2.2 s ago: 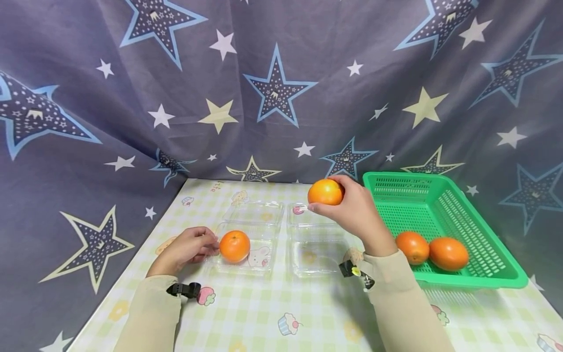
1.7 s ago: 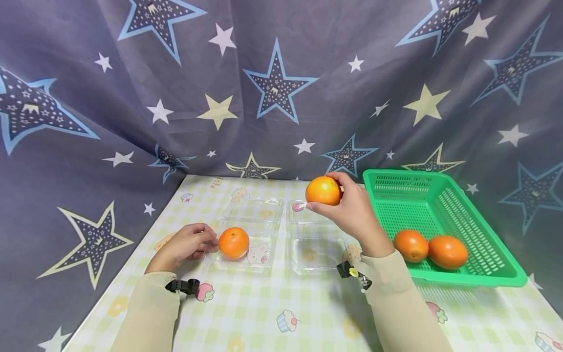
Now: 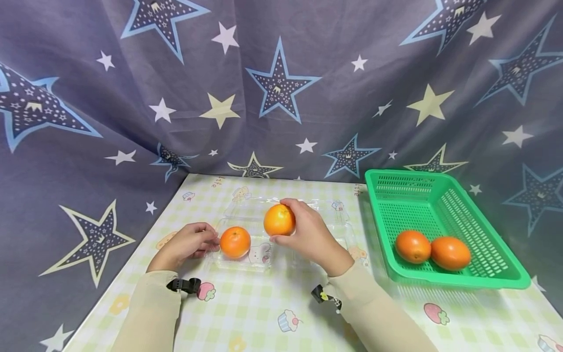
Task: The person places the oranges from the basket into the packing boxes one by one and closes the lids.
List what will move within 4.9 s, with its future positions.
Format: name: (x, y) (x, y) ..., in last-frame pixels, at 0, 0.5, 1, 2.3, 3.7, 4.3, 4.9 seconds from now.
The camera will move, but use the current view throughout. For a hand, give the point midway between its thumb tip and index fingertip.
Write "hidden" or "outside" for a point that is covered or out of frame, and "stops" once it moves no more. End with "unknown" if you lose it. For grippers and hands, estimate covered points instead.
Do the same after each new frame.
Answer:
yellowish orange: (279, 221) (270, 229) (263, 234) (257, 241) (257, 246) (259, 245) (253, 245)
round orange: (235, 242) (235, 242) (235, 242) (235, 242) (235, 242) (230, 239) (223, 241)
right hand: (269, 220) (260, 228) (253, 233) (246, 238) (248, 239) stops

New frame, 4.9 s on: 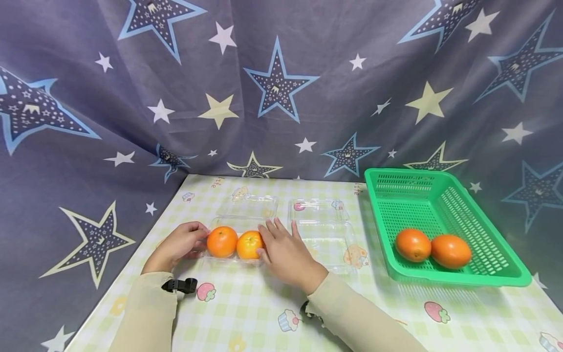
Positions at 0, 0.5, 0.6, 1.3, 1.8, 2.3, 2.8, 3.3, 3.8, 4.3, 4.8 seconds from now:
left hand: (204, 232) (203, 219) (206, 218) (223, 208) (242, 212) (260, 223) (278, 232) (284, 240) (285, 246) stops
right hand: (252, 237) (257, 231) (259, 229) (275, 216) (290, 211) (306, 206) (322, 198) (338, 193) (356, 184) (371, 180) (386, 184)

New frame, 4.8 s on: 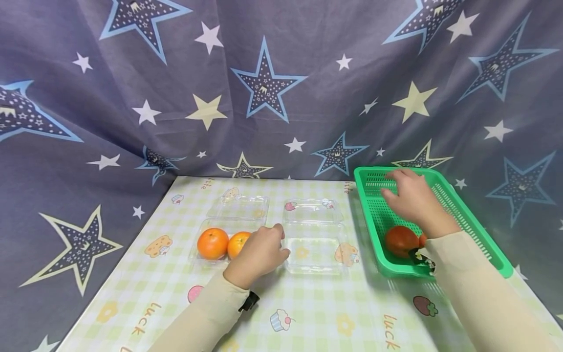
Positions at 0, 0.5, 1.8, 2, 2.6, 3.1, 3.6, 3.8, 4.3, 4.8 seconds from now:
deep orange-colored orange: (401, 242) (401, 242) (401, 242) (399, 243) (394, 237) (393, 234) (392, 227) stops
right hand: (375, 183) (381, 191) (375, 228) (375, 231) (369, 220) (373, 238) (368, 221) (369, 226) (373, 224) (376, 222)

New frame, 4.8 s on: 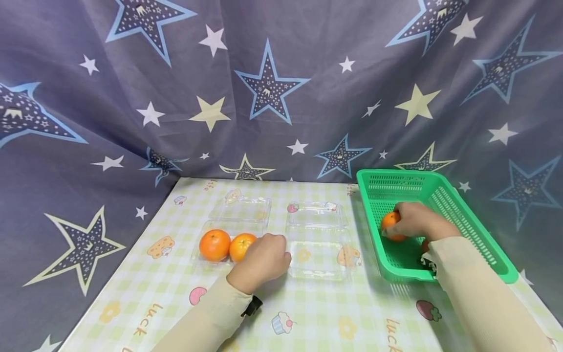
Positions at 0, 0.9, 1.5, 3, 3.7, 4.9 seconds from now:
deep orange-colored orange: (395, 226) (396, 218) (396, 209) (397, 203) (385, 206) (353, 218)
right hand: (378, 224) (381, 217) (381, 209) (382, 198) (368, 202) (338, 215)

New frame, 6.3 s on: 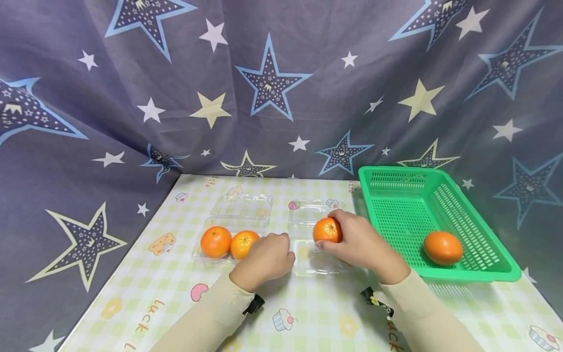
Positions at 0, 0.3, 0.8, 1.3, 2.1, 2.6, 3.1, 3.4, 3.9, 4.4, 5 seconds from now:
deep orange-colored orange: (327, 232) (325, 234) (317, 239) (313, 242) (309, 245) stops
right hand: (315, 231) (312, 232) (305, 238) (301, 240) (299, 243) (297, 245) (295, 245) (294, 245) (295, 245) (296, 242) (297, 239)

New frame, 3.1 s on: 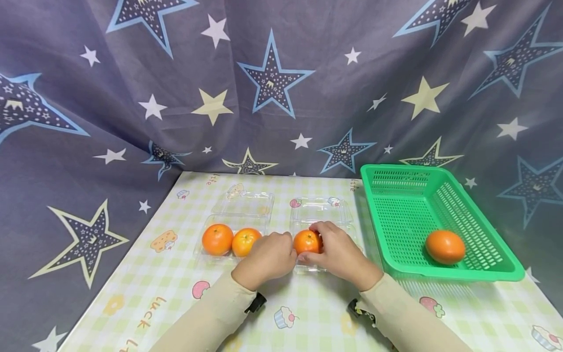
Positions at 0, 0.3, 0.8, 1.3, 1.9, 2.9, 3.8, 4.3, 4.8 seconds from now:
right hand: (296, 243) (296, 243) (297, 243) (298, 240) (299, 237) (310, 214) (339, 187) (362, 181) (380, 180)

